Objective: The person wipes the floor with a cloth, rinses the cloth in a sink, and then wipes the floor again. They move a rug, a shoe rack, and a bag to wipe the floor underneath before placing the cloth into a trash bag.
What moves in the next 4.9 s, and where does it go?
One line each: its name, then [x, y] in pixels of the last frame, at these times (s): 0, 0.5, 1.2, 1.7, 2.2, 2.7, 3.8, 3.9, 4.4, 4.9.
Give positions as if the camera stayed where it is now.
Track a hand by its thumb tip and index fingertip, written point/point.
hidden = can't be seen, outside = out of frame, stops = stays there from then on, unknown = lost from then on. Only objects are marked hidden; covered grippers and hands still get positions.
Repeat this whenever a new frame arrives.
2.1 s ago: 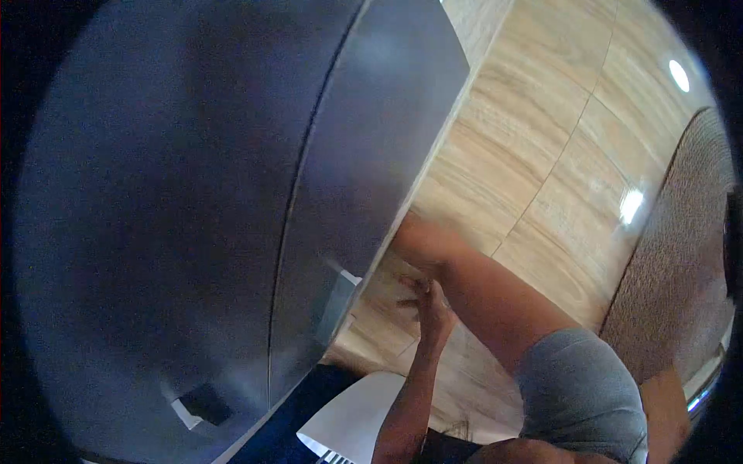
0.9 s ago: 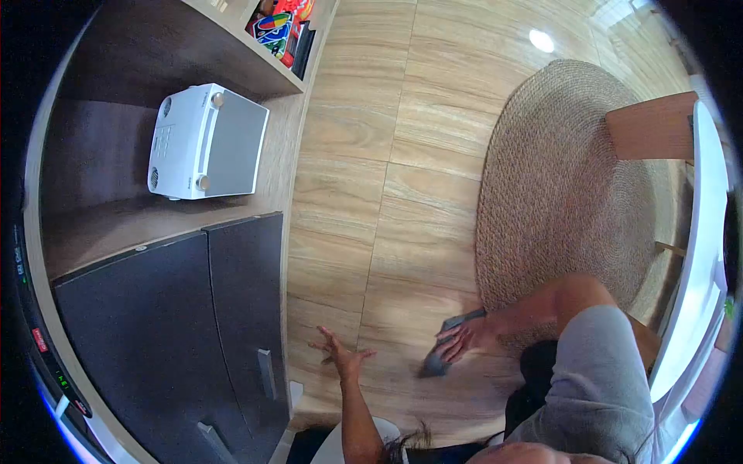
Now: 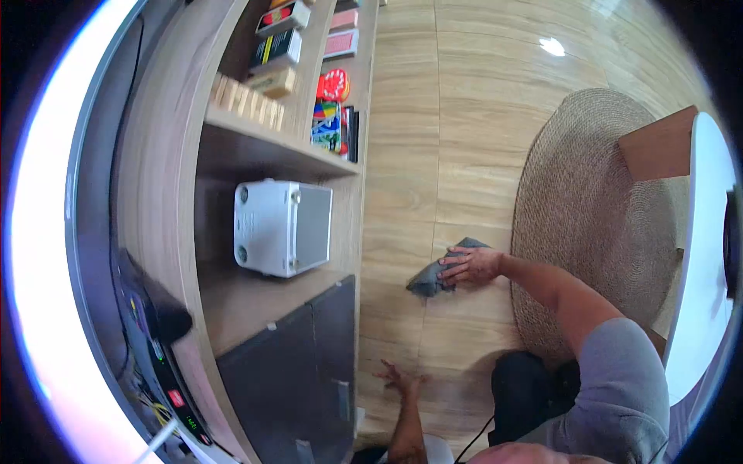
gray cleaning cloth: [443, 270] [478, 119] [418, 51] [385, 22] [558, 52] [475, 143] [513, 56] [563, 51] [586, 49] outside
left hand: [429, 365]/[383, 352] [431, 186]/[391, 147] [431, 174]/[398, 132] [432, 173]/[399, 134] [428, 177]/[399, 133] [428, 187]/[396, 141] [429, 183]/[397, 137] [430, 180]/[399, 137] [457, 28]/[431, 4] [459, 22]/[430, 2]
right hand: [463, 275]/[445, 274] [471, 135]/[467, 111] [345, 73]/[339, 63] [375, 23]/[372, 13] [547, 51]/[550, 44] [492, 140]/[481, 125] [517, 53]/[515, 49] [559, 46]/[560, 43] [585, 44]/[585, 38] outside

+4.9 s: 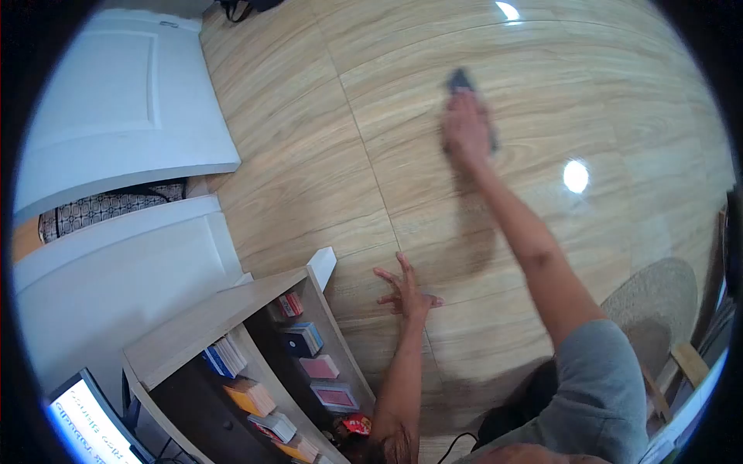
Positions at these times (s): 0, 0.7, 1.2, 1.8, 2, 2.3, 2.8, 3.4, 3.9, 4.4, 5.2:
gray cleaning cloth: [467, 102] [572, 123] [467, 187] [467, 187] [467, 187] [467, 187] [467, 187] [467, 187] [467, 187] [467, 187] [453, 54]
left hand: [446, 297]/[394, 253] [438, 296]/[393, 252] [430, 288]/[388, 256] [445, 388]/[429, 379] [444, 403]/[427, 391] [443, 423]/[424, 408] outside/[414, 463] outside outside outside [373, 187]/[320, 162]
right hand: [454, 115]/[460, 93] [563, 125]/[563, 102] [477, 207]/[474, 182] [668, 356]/[666, 344] [696, 358]/[693, 341] [703, 349]/[701, 334] [702, 375]/[704, 359] unknown

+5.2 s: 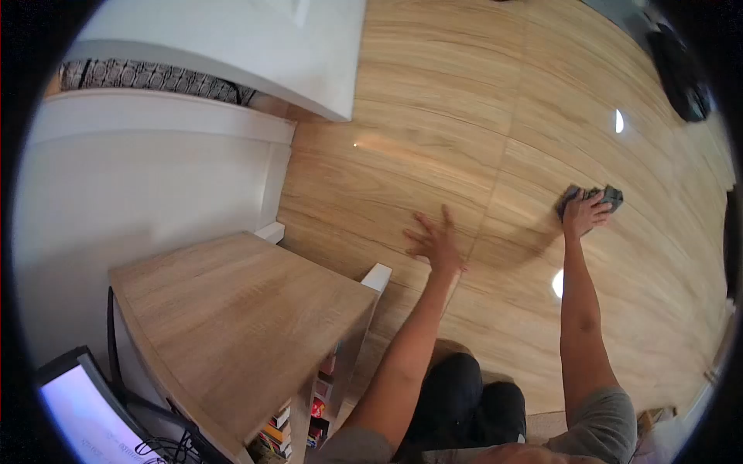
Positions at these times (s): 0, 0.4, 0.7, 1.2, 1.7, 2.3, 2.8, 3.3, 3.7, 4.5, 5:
gray cleaning cloth: [589, 202] [323, 183] [331, 235] [644, 269] [466, 287] [590, 342] [629, 406] [633, 350] [664, 355] [613, 407] [578, 387]
left hand: [466, 261]/[440, 204] [465, 235]/[437, 206] [465, 250]/[437, 203] [472, 264]/[454, 201] [464, 240]/[460, 211] [630, 320]/[638, 306] [647, 327]/[657, 314] [648, 328]/[658, 313] [646, 330]/[655, 317] [642, 332]/[651, 318] [639, 340]/[650, 331]
right hand: [570, 185]/[590, 178] [315, 189]/[308, 176] [339, 234]/[327, 229] [638, 254]/[649, 246] [476, 300]/[470, 287] [598, 355]/[607, 343] [640, 400]/[642, 404] [638, 362]/[647, 351] [670, 357]/[675, 356] [626, 406]/[626, 413] [581, 392]/[591, 395]

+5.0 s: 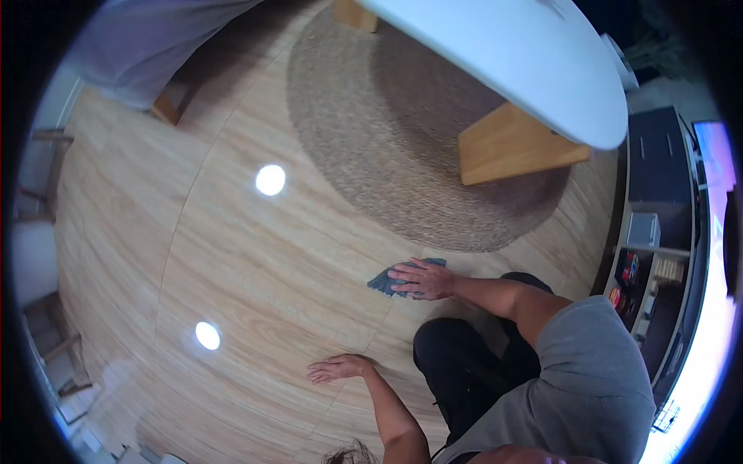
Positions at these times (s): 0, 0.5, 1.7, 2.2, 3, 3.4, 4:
gray cleaning cloth: [401, 278] [481, 268] [552, 212] [561, 211] [560, 222] [562, 217] [576, 198]
round woven rug: [435, 128] [435, 128] [484, 115] [504, 151] [490, 194] [494, 214] [469, 179]
white coffee table with wooden legs: [522, 58] [522, 58] [522, 58] [522, 58] [500, 68] [488, 78] [488, 82]
left hand: [323, 353]/[306, 362] [527, 229]/[527, 211] [559, 201]/[559, 193] [557, 206]/[558, 192] [422, 213]/[417, 205] [442, 196]/[439, 197] [484, 166]/[479, 171]
right hand: [410, 294]/[391, 283] [500, 279]/[484, 271] [548, 207]/[543, 194] [568, 186]/[562, 186] [562, 197]/[563, 194] [564, 192]/[565, 191] [580, 174]/[578, 176]

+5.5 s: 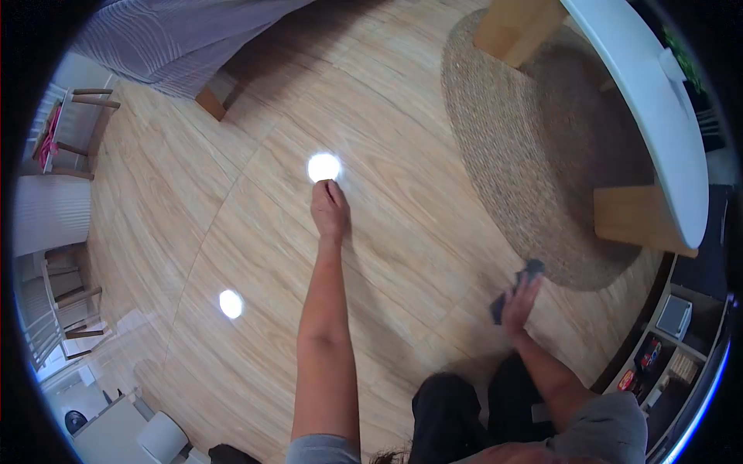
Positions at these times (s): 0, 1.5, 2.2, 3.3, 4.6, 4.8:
gray cleaning cloth: [518, 290] [390, 29] [432, 9] [377, 13] hidden hidden
left hand: [333, 179]/[331, 180] [334, 172]/[332, 170] [329, 44]/[327, 47] [329, 47]/[327, 47] outside/[396, 1] outside
right hand: [507, 286]/[523, 269] [379, 32]/[380, 26] [427, 9]/outside [365, 13]/[359, 4] outside outside

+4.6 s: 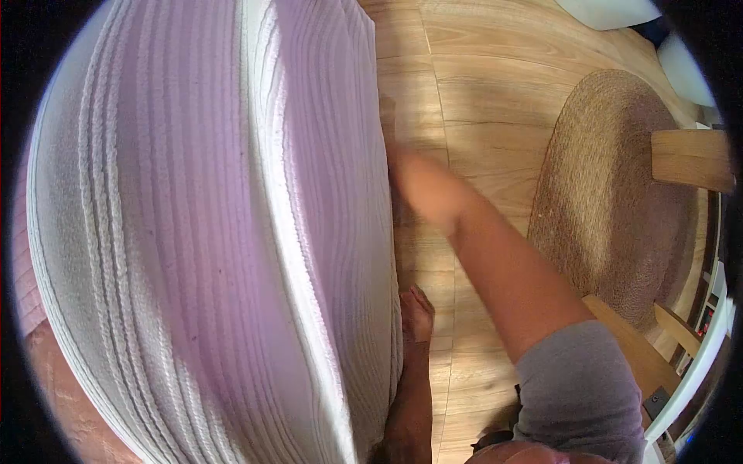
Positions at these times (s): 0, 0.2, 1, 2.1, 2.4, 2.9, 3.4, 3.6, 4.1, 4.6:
gray cleaning cloth: hidden hidden hidden [412, 438] [519, 416] [529, 402] [457, 438] [529, 433] [478, 430] [564, 425]
left hand: [413, 288]/[411, 291] [412, 287]/[407, 288] [423, 447]/[421, 443] [412, 456]/[404, 450] [414, 457]/[405, 450] [410, 456]/[402, 450] [414, 458]/[405, 452] [414, 460]/[406, 455] [416, 459]/[406, 454] [421, 458]/[409, 457]
right hand: [328, 95]/[336, 77] [322, 185]/[322, 166] [384, 345]/[379, 330] [403, 445]/[395, 440] [517, 419]/[521, 413] [523, 403]/[527, 398] [456, 441]/[448, 439] [538, 429]/[537, 428] [473, 433]/[482, 429] [560, 428]/[569, 422]

